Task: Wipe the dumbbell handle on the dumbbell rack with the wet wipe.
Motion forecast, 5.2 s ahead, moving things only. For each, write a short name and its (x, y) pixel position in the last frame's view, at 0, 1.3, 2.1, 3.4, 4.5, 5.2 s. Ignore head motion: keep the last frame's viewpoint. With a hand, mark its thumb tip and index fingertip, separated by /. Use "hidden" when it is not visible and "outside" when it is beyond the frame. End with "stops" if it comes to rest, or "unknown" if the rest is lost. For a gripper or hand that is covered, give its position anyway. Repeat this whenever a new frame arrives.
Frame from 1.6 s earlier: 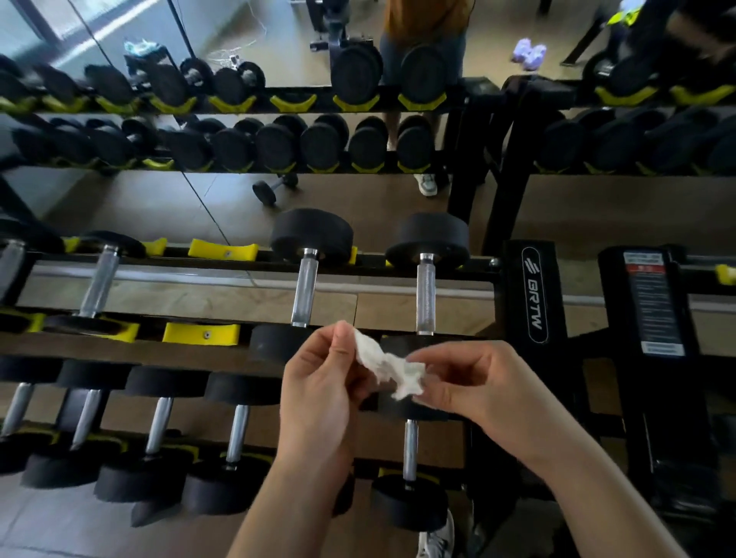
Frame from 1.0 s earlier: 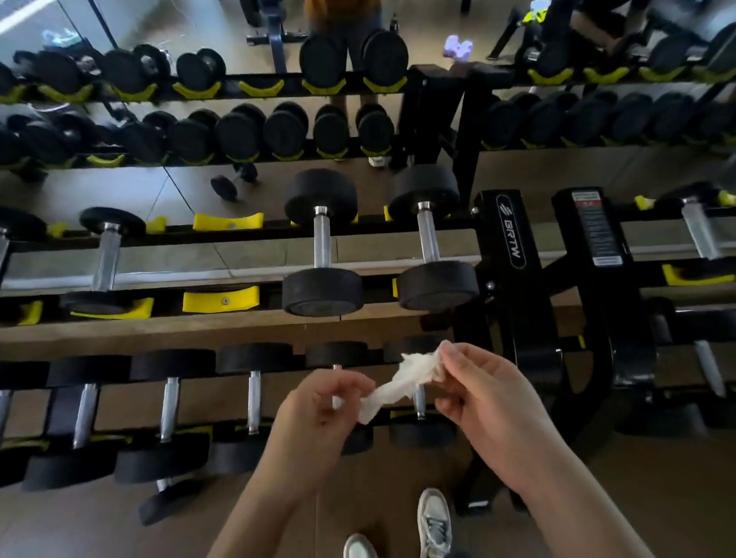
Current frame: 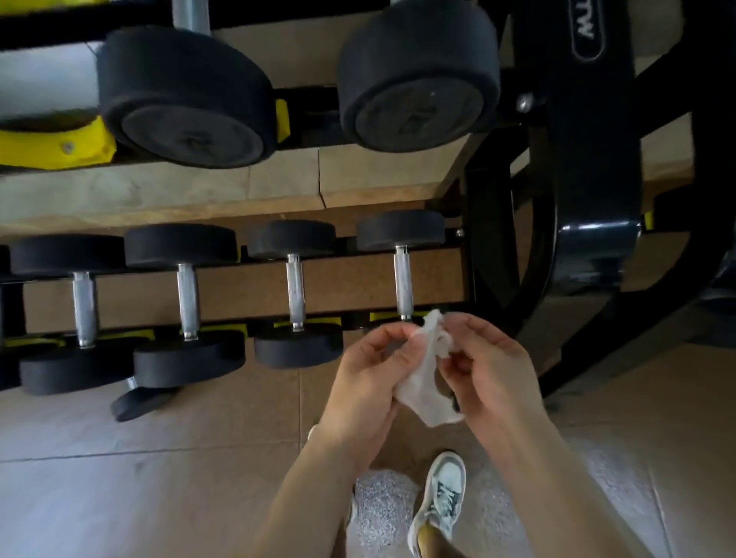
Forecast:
white wet wipe: (428, 374) (412, 290) (407, 291) (395, 259) (393, 267) (411, 278)
left hand: (422, 341)/(429, 338) (412, 302)/(414, 291) (402, 298)/(399, 276) (381, 254)/(388, 247) (391, 272)/(397, 268) (406, 285)/(407, 277)
right hand: (442, 323)/(430, 324) (416, 279)/(406, 275) (400, 287)/(397, 285) (396, 259)/(396, 255) (392, 268)/(393, 269) (407, 277)/(402, 273)

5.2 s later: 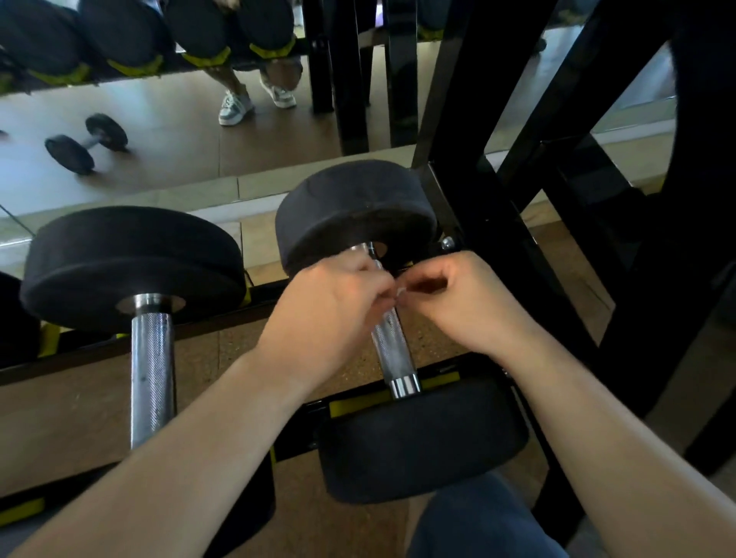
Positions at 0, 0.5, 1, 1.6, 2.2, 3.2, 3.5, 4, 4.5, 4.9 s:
white wet wipe: (399, 292) (421, 347) (391, 300) (375, 272) (367, 297) (393, 357) (412, 349) (407, 346) (385, 279) (365, 258)
left hand: (393, 307)/(391, 293) (403, 334)/(405, 339) (379, 291)/(387, 289) (374, 281)/(369, 286) (365, 284)/(368, 290) (378, 342)/(379, 328) (406, 362)/(399, 356) (390, 346)/(397, 337) (387, 318)/(386, 273) (355, 303)/(370, 268)
right hand: (391, 294)/(380, 288) (434, 331)/(428, 348) (394, 309)/(389, 285) (379, 281)/(376, 273) (365, 293)/(366, 288) (363, 357)/(363, 323) (407, 340)/(403, 337) (404, 351)/(415, 346) (391, 289)/(385, 283) (369, 263)/(366, 264)

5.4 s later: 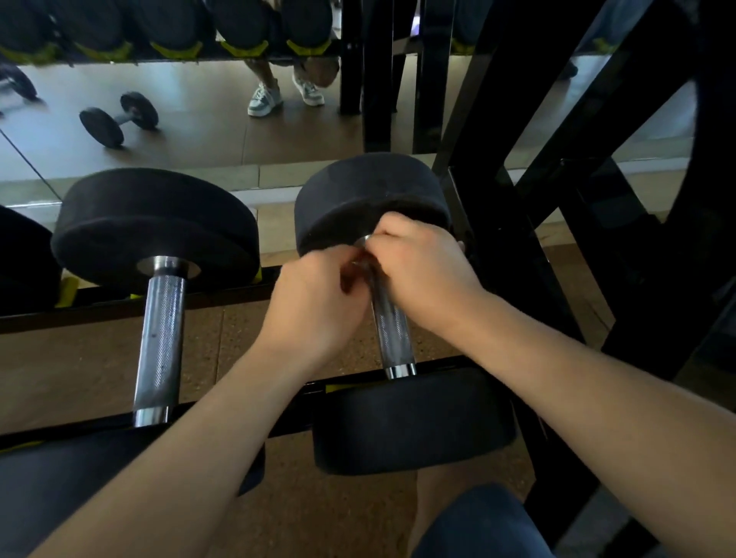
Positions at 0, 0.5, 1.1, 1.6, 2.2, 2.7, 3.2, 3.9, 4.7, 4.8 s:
white wet wipe: (368, 244) (390, 251) (393, 293) (436, 317) (416, 278) (401, 287) (380, 318) (394, 345) (126, 298) (92, 306)
left hand: (359, 267)/(372, 261) (383, 238)/(386, 242) (390, 300)/(385, 303) (444, 355)/(423, 355) (424, 262)/(413, 271) (387, 291)/(396, 282) (382, 322)/(377, 328) (384, 333)/(391, 332) (119, 319)/(153, 318) (44, 325)/(79, 310)
right hand: (378, 260)/(374, 260) (388, 249)/(388, 247) (392, 291)/(391, 289) (432, 313)/(421, 305) (421, 289)/(408, 262) (386, 296)/(394, 275) (379, 311)/(370, 310) (386, 315)/(376, 316) (108, 282)/(115, 281) (77, 316)/(80, 293)

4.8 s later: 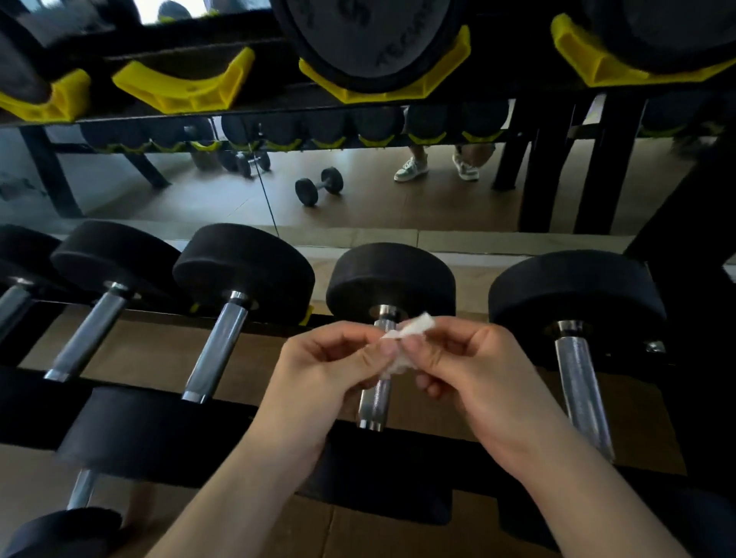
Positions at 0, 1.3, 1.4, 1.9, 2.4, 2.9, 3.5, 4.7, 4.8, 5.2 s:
white wet wipe: (406, 341) (354, 297) (358, 298) (375, 359) (366, 365) (374, 344) (376, 342) (374, 362) stops
left hand: (391, 348)/(396, 341) (346, 294)/(355, 311) (365, 322)/(367, 328) (360, 378)/(355, 400) (354, 375)/(363, 380) (370, 349)/(374, 330) (375, 343)/(377, 337) (377, 358)/(376, 356) (375, 363)/(373, 361) (373, 370)/(365, 363)
right hand: (401, 346)/(390, 329) (359, 275)/(350, 281) (362, 280)/(352, 287) (372, 354)/(364, 347) (367, 368)/(359, 364) (364, 337)/(351, 331) (378, 343)/(369, 329) (362, 365)/(361, 340) (365, 358)/(361, 349) (380, 350)/(365, 347)

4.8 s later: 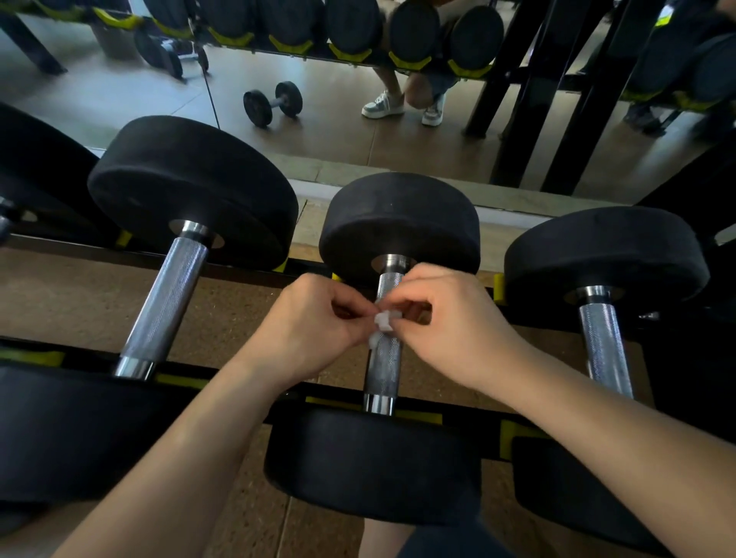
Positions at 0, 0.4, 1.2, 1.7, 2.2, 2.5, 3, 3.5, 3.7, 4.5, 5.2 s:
white wet wipe: (385, 323) (385, 319) (382, 315) (386, 299) (372, 331) (367, 338) (360, 338) (392, 279) (409, 273) (406, 308) (400, 351)
left hand: (389, 327)/(387, 324) (384, 334)/(375, 326) (478, 491)/(468, 455) (462, 452)/(450, 451) (452, 467)/(361, 313) (439, 467)/(355, 313) (356, 349)/(341, 289) (391, 282)/(402, 267) (407, 260)/(399, 263) (419, 300)/(407, 299) (390, 355)/(396, 352)
right hand: (376, 320)/(370, 308) (393, 311)/(375, 306) (391, 318)/(377, 317) (392, 305)/(386, 311) (378, 328)/(379, 339) (371, 341)/(374, 347) (375, 336)/(373, 343) (402, 284)/(394, 284) (415, 269)/(411, 269) (405, 302)/(406, 302) (393, 343)/(391, 341)

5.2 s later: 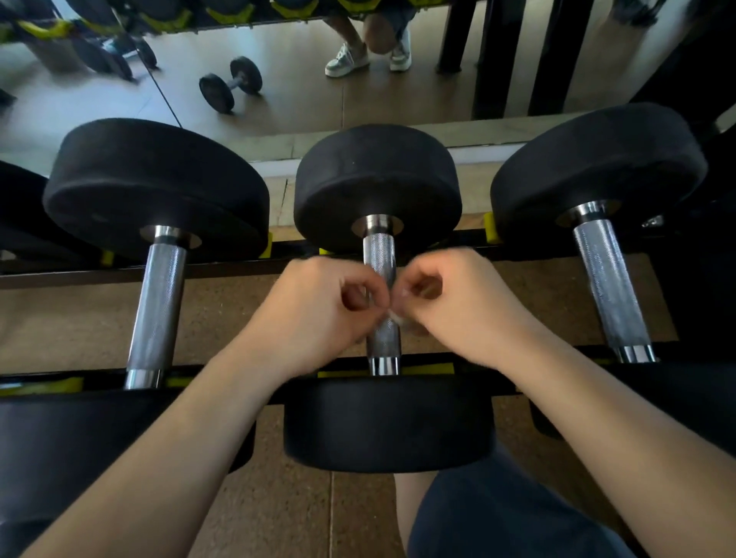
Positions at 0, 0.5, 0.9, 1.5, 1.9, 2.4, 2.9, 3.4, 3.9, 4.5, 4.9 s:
white wet wipe: (394, 311) (376, 345) (359, 296) (376, 225) (354, 233) (352, 274) (375, 231) (380, 234) (372, 232) (371, 288) (370, 328)
left hand: (386, 316)/(390, 313) (376, 348)/(371, 352) (351, 316)/(361, 319) (375, 220)/(371, 224) (341, 273)/(364, 243) (341, 300)/(367, 289) (330, 279)/(358, 271) (347, 267)/(368, 227) (367, 229)/(368, 221) (372, 302)/(367, 297) (353, 345)/(357, 331)
right hand: (387, 305)/(384, 303) (376, 341)/(365, 342) (388, 314)/(382, 315) (385, 231)/(378, 237) (368, 239)/(356, 240) (355, 265)/(351, 270) (371, 230)/(379, 223) (386, 228)/(372, 219) (375, 230)/(362, 224) (374, 286)/(362, 287) (359, 335)/(354, 336)

